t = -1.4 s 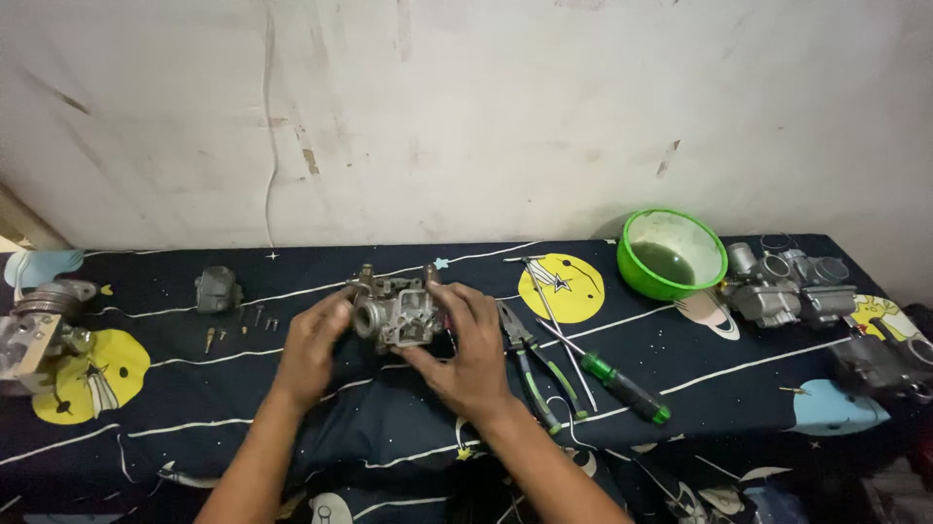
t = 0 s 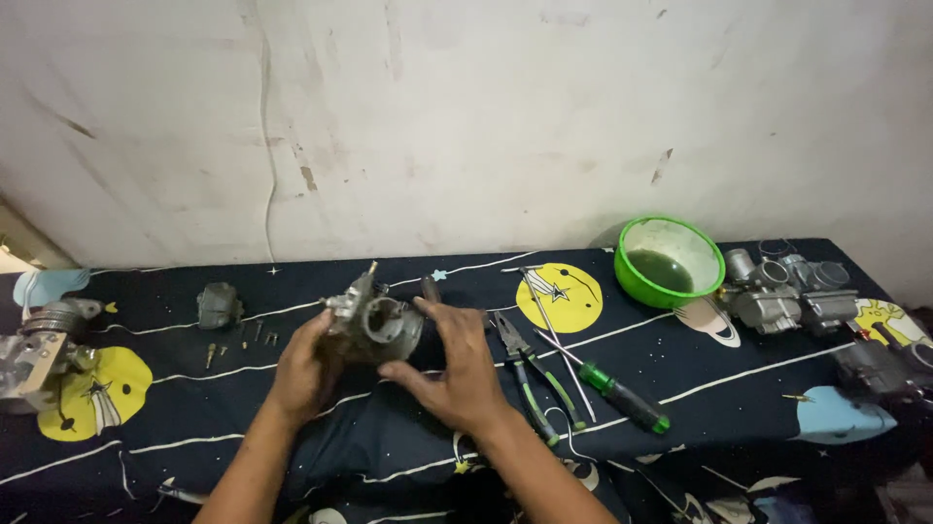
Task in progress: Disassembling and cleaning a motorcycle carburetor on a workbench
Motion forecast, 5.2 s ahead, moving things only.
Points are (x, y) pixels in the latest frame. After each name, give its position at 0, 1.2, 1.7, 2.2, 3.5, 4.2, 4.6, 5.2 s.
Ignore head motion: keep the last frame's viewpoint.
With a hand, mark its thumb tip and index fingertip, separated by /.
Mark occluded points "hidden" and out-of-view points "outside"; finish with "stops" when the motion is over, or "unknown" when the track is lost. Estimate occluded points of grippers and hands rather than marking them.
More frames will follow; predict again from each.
grey metal carburetor body with open underside: (375, 325) (608, 241) (697, 238) (708, 244) (695, 250) (702, 250) (702, 251) (718, 244)
left hand: (323, 308)/(349, 311) (590, 255)/(558, 229) (704, 246)/(671, 207) (687, 259)/(688, 226) (674, 281)/(683, 241) (682, 276)/(696, 244) (681, 273)/(692, 247) (704, 264)/(719, 228)
right hand: (383, 373)/(416, 302) (644, 290)/(679, 219) (718, 268)/(724, 238) (722, 273)/(727, 233) (713, 280)/(729, 263) (718, 274)/(729, 252) (718, 279)/(731, 260) (724, 263)/(734, 231)

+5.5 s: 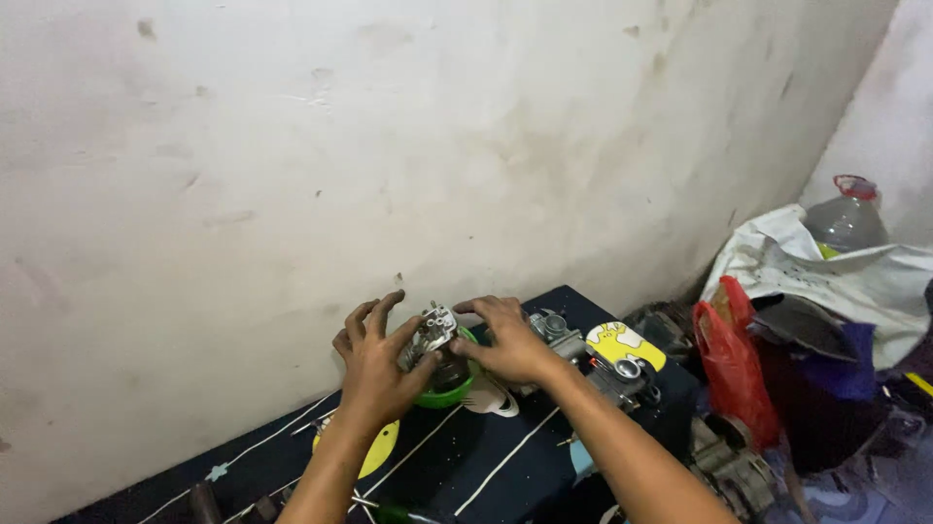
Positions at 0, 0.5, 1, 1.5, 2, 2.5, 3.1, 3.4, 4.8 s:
grey metal carburetor body with open underside: (434, 336) (429, 336) (420, 333) (439, 350) (432, 353) (432, 357) (431, 354) (430, 342) (442, 348)
left hand: (434, 355)/(425, 326) (419, 330)/(403, 310) (400, 314)/(406, 325) (416, 330)/(397, 326) (435, 373)/(412, 332) (452, 380)/(424, 330) (445, 370)/(416, 335) (447, 351)/(414, 325) (434, 321)/(406, 348)
right hand: (456, 346)/(455, 316) (445, 378)/(454, 326) (427, 378)/(452, 318) (444, 369)/(451, 326) (433, 374)/(436, 326) (454, 371)/(468, 353) (473, 347)/(466, 351) (465, 364)/(466, 347) (456, 367)/(456, 338)

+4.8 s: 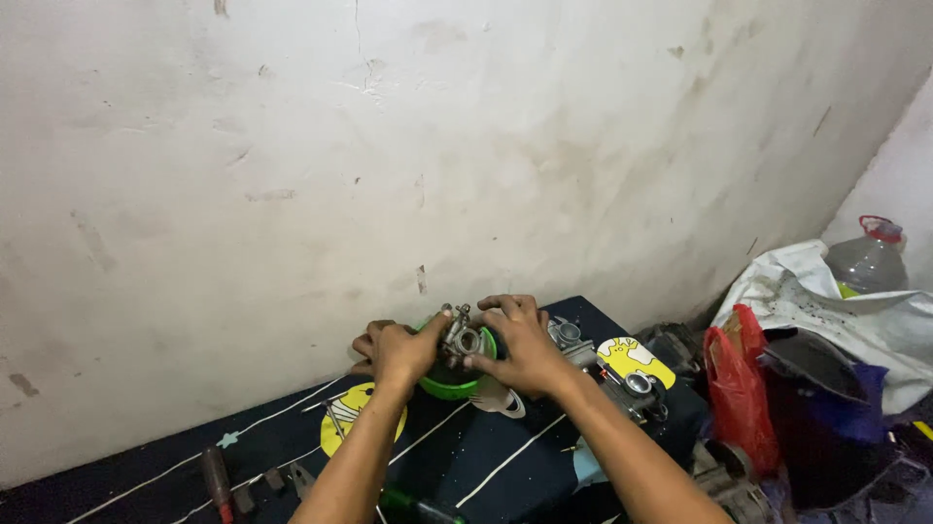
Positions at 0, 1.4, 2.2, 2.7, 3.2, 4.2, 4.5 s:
grey metal carburetor body with open underside: (461, 342) (451, 347) (452, 346) (456, 326) (452, 322) (443, 339) (443, 344)
left hand: (458, 314)/(425, 339) (436, 357)/(422, 330) (441, 364)/(422, 329) (475, 374)/(420, 317) (472, 363)/(419, 316) (440, 385)/(415, 322) (437, 387)/(416, 326)
right hand: (472, 362)/(474, 333) (459, 361)/(463, 337) (458, 351)/(464, 334) (468, 317)/(476, 301) (464, 316)/(472, 300) (465, 350)/(471, 329) (467, 356)/(473, 334)

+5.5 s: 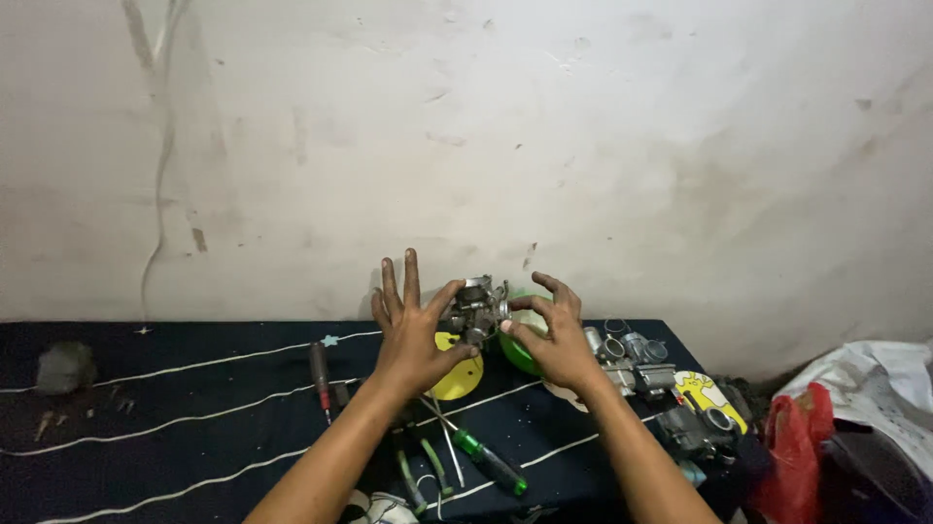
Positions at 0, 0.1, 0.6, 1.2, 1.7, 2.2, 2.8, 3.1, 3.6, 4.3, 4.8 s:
grey metal carburetor body with open underside: (474, 310) (457, 313) (365, 326) (271, 353) (228, 369) (210, 376) (208, 374) (207, 376) (203, 380) (206, 399) (219, 400)
left hand: (477, 353)/(464, 281) (457, 357)/(444, 286) (365, 369)/(348, 296) (275, 399)/(250, 318) (236, 417)/(210, 335) (228, 414)/(202, 342) (222, 404)/(192, 334) (219, 402)/(189, 337) (221, 388)/(187, 343) (191, 381)/(206, 369) (193, 376)/(208, 374)
right hand: (502, 328)/(507, 309) (484, 330)/(489, 311) (391, 339)/(398, 319) (301, 363)/(309, 341) (263, 368)/(274, 357) (258, 373)/(258, 365) (257, 380)/(258, 369) (255, 383)/(256, 369) (257, 387)/(249, 367) (242, 381)/(245, 370) (248, 376)/(254, 372)

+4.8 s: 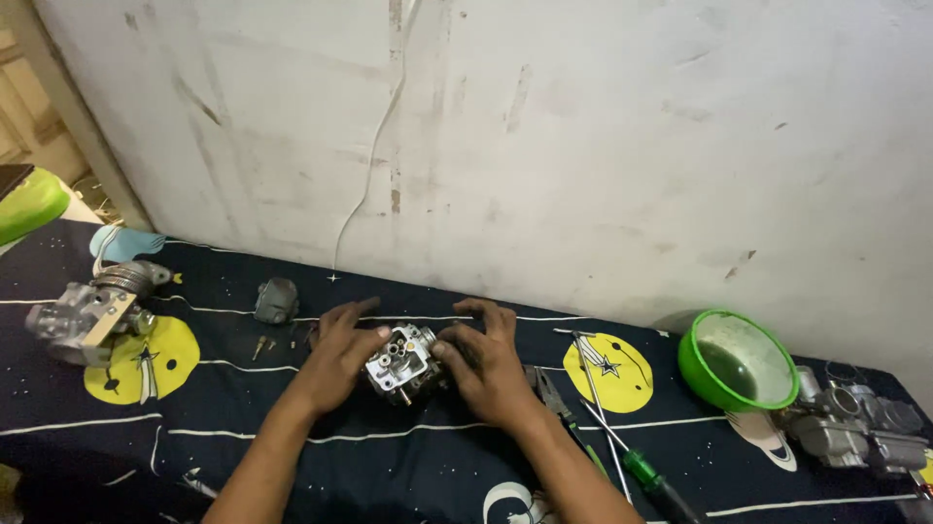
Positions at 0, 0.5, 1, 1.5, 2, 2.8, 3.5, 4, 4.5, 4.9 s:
left hand: (384, 334)/(389, 333) (413, 384)/(400, 312) (415, 400)/(396, 334) (427, 386)/(396, 332) (430, 380)/(402, 323) (413, 386)/(405, 323) (414, 381)/(410, 321) (269, 360)/(261, 325) (254, 368)/(229, 350) (233, 367)/(225, 361)
right hand: (436, 347)/(439, 343) (437, 351)/(439, 346) (438, 355)/(440, 350) (441, 345)/(439, 339) (453, 345)/(440, 331) (449, 350)/(454, 343) (447, 358)/(457, 356) (422, 365)/(428, 347) (233, 416)/(236, 392) (258, 371)/(261, 350)

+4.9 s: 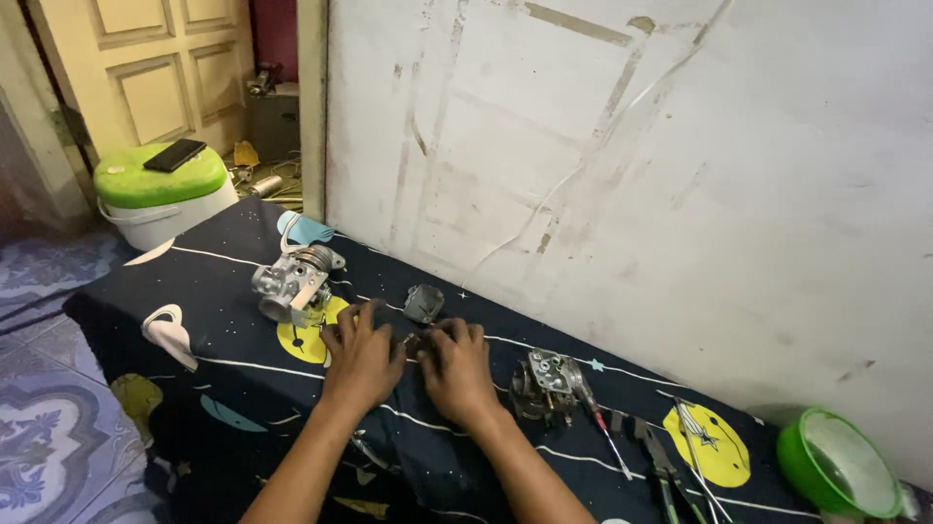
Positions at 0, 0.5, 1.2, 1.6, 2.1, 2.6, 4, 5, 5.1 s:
small long brass jet: (412, 340) (414, 339) (420, 340) (456, 340) (548, 342) (669, 372) hidden hidden (843, 459)
left hand: (400, 350)/(390, 343) (404, 342)/(399, 340) (409, 344)/(408, 341) (449, 354)/(447, 341) (547, 351)/(546, 344) (676, 383)/(670, 373) (849, 470)/(833, 444) (851, 468)/(843, 448) (851, 464)/(846, 449)
right hand: (422, 358)/(424, 341) (425, 353)/(424, 337) (436, 348)/(436, 338) (477, 349)/(476, 336) (577, 357)/(575, 344) (703, 391)/(703, 378) (843, 478)/(843, 468) (856, 474)/(851, 470) (862, 474)/(857, 470)

